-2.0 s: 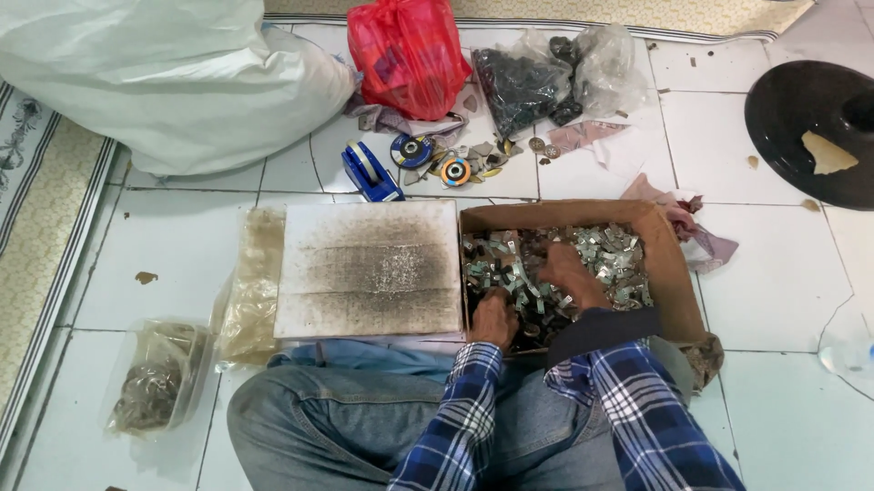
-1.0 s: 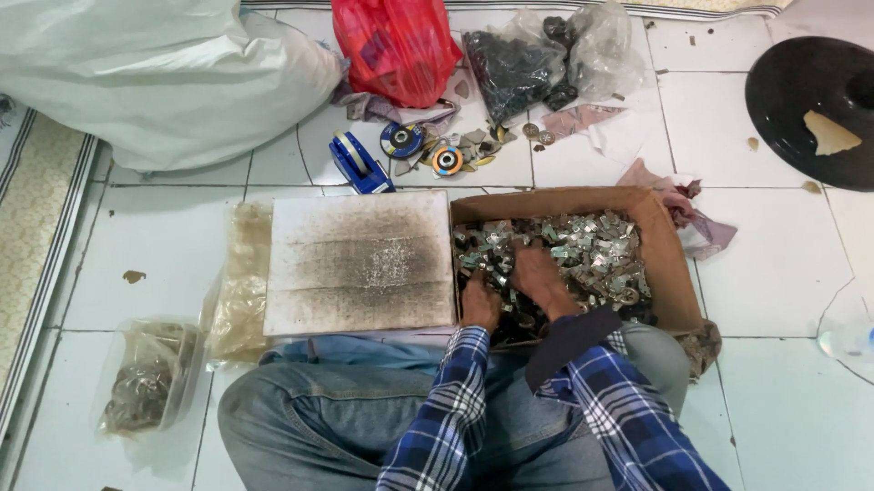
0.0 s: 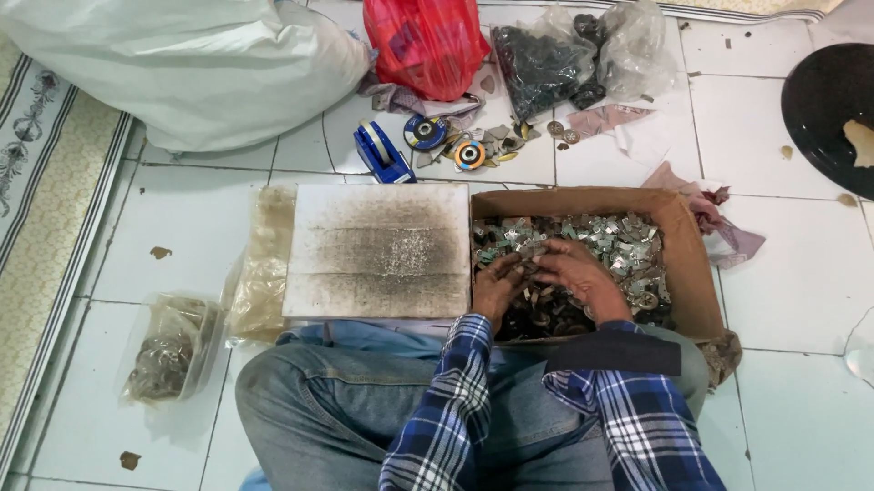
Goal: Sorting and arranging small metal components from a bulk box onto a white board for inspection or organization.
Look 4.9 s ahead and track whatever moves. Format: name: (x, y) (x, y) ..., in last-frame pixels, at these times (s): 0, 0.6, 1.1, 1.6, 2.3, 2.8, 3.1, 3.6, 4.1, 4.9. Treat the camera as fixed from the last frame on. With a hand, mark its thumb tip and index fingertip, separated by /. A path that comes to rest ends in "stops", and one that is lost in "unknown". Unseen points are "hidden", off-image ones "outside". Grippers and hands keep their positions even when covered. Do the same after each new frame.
handful of small metal clips: (529, 256) (532, 263) (533, 264) (535, 264) (528, 272) (528, 271) (507, 247) (399, 229) (391, 226) (407, 234)
left hand: (521, 270)/(519, 257) (528, 282)/(520, 255) (524, 281)/(513, 252) (522, 270)/(524, 254) (527, 282)/(523, 259) (521, 272)/(520, 261) (493, 262)/(492, 249) (368, 240)/(378, 230) (372, 267)/(371, 250) (374, 210)/(367, 206)
right hand: (532, 261)/(534, 250) (542, 241)/(544, 244) (547, 235)/(549, 238) (541, 247)/(548, 243) (531, 261)/(541, 248) (533, 263)/(542, 251) (502, 250)/(514, 234) (402, 219)/(396, 210) (414, 241)/(410, 223) (404, 253)/(407, 232)

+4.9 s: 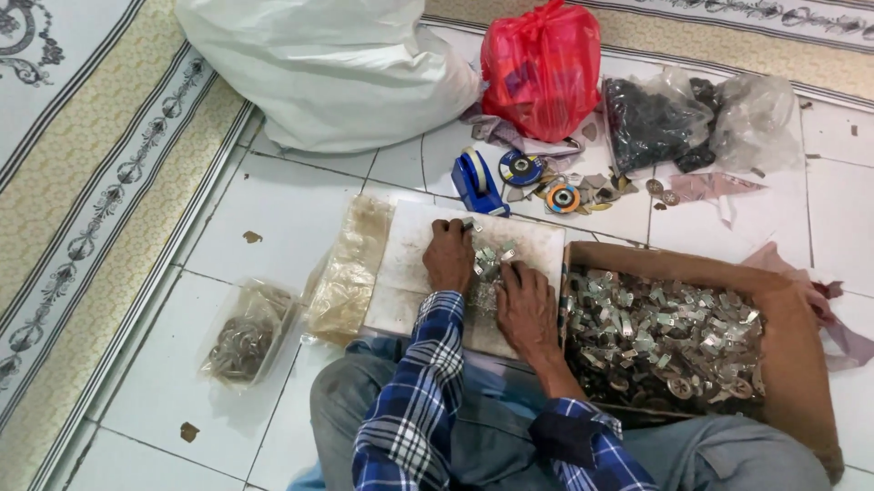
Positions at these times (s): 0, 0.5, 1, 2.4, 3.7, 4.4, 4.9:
handful of small metal clips: (492, 262) (497, 241) (491, 254) (480, 249) stops
left hand: (468, 234)/(461, 229) (504, 232)/(498, 214) (486, 254)/(487, 231) (594, 357)/(594, 348) (596, 346)/(591, 356) (604, 290)/(602, 293) (611, 322)/(592, 293)
right hand: (496, 285)/(501, 264) (505, 276)/(505, 258) (509, 276)/(522, 251) (617, 309)/(642, 282) (613, 291)/(623, 279) (629, 294)/(633, 288) (638, 281)/(638, 288)

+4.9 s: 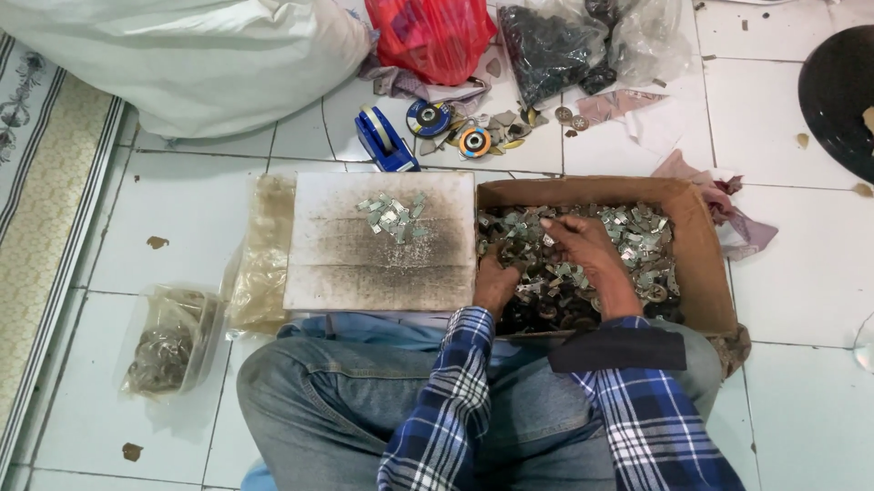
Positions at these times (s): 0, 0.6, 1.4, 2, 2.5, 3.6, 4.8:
handful of small metal clips: (516, 248) (517, 252) (517, 258) (511, 255) (371, 227) hidden hidden
left hand: (524, 268)/(507, 243) (495, 235)/(518, 231) (516, 250)/(521, 244) (517, 247)/(516, 241) (380, 234)/(379, 218) (480, 236)/(485, 225) (524, 302)/(530, 280)
right hand: (543, 223)/(546, 230) (532, 242)/(529, 235) (528, 246)/(525, 243) (546, 214)/(539, 212) (536, 264)/(541, 240) (542, 247)/(549, 221) (616, 232)/(682, 216)

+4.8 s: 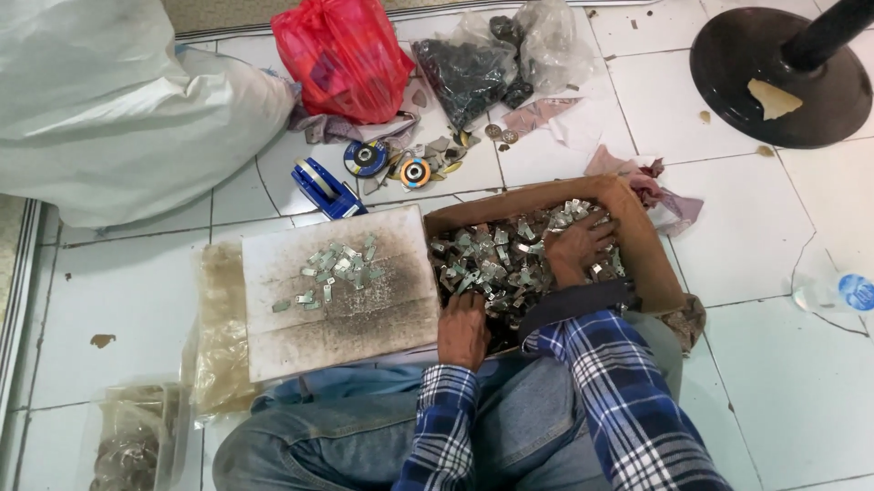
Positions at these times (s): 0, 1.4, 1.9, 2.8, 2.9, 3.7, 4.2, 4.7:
left hand: (479, 326)/(480, 303) (478, 285)/(475, 275) (452, 267)/(473, 258) (464, 263)/(447, 263) (469, 274)/(458, 258) (455, 272)/(457, 261) stops
right hand: (552, 237)/(606, 212) (518, 233)/(521, 219) (470, 271)/(476, 255) (496, 250)/(490, 233) (496, 250)/(488, 237) (483, 254)/(483, 241) (465, 263)/(471, 247) (487, 255)/(476, 236)

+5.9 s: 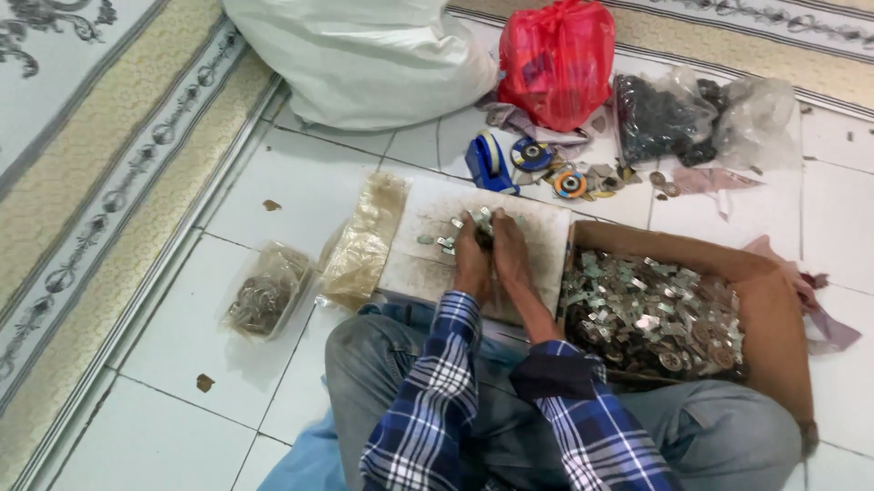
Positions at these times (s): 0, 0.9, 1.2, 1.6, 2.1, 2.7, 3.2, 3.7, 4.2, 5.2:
handful of small metal clips: hidden hidden (599, 281) (604, 282) (615, 280) (627, 281) (625, 281) (631, 281) (631, 278) (623, 283)
left hand: (478, 218)/(490, 218) (593, 311)/(599, 282) (609, 280)/(607, 266) (608, 285)/(602, 268) (603, 272)/(598, 269) (610, 282)/(614, 270) (621, 284)/(615, 276) (625, 285)/(614, 277) (627, 275)/(618, 275) (617, 270)/(623, 277)
right hand: (484, 202)/(484, 203) (605, 310)/(599, 282) (602, 313)/(601, 293) (613, 295)/(611, 276) (629, 267)/(637, 264) (647, 264)/(646, 258) (652, 273)/(649, 263) (654, 268)/(648, 263) (650, 270)/(648, 260) (640, 266)/(638, 261)

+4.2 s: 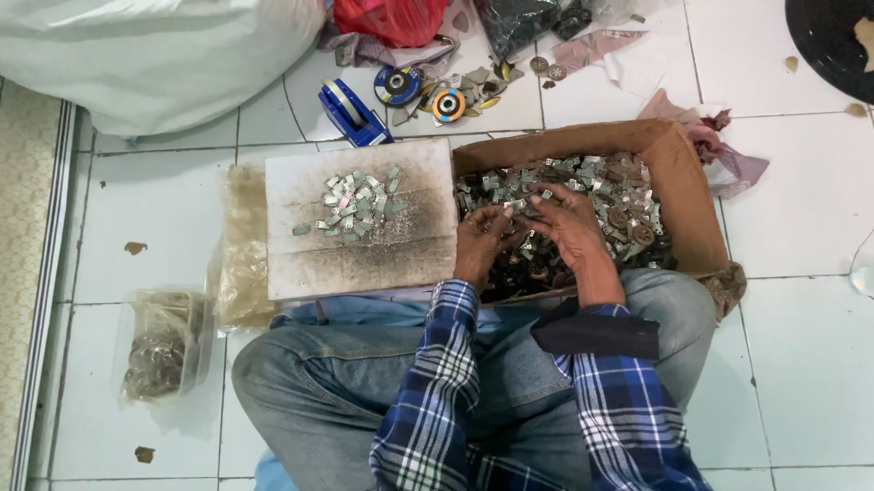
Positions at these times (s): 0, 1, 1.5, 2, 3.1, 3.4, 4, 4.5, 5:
handful of small metal clips: (518, 213) (510, 221) (513, 223) (509, 221) (337, 218) hidden hidden hidden hidden
left hand: (512, 211)/(508, 211) (498, 210)/(510, 213) (499, 231)/(508, 209) (504, 232)/(505, 210) (319, 249)/(279, 237) (345, 247)/(309, 226) (510, 270)/(511, 238) (511, 257)/(509, 236) (508, 258)/(505, 244)
right hand: (534, 198)/(533, 185) (523, 196)/(524, 190) (523, 193)/(525, 185) (514, 201)/(516, 192) (381, 243)/(374, 211) (379, 236)/(363, 208) (571, 214)/(579, 214) (539, 222)/(532, 214) (555, 191)/(553, 190)

